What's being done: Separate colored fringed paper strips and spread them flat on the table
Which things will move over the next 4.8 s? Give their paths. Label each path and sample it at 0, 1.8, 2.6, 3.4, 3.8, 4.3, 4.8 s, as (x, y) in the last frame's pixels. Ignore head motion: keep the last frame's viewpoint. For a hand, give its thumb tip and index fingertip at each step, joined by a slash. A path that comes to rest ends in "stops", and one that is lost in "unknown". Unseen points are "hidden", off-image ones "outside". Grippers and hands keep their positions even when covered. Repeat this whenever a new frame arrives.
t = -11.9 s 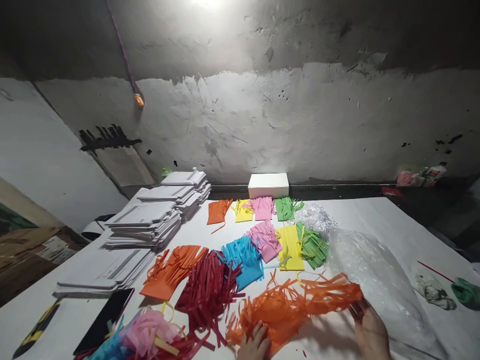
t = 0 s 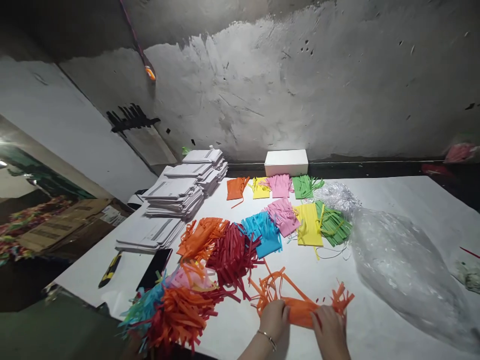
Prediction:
orange fringed paper sheet: (301, 313) (297, 315) (294, 319) stops
left hand: (284, 307)/(286, 314) (283, 308)/(284, 312) (287, 320)/(291, 324) (281, 316)/(284, 316) (287, 319)/(288, 322) (284, 324)/(287, 326) (287, 318)/(289, 323)
right hand: (314, 314)/(314, 316) (312, 307)/(313, 314) (302, 322)/(297, 321) (312, 316)/(307, 313) (299, 318)/(295, 324) (311, 321)/(306, 322) (308, 319)/(303, 322)

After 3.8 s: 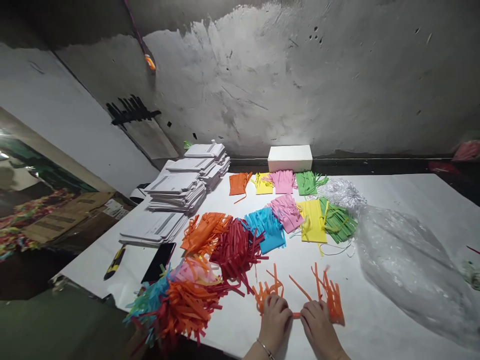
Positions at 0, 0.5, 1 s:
right hand: (303, 313)/(299, 318) (315, 316)/(310, 317) (312, 313)/(307, 316)

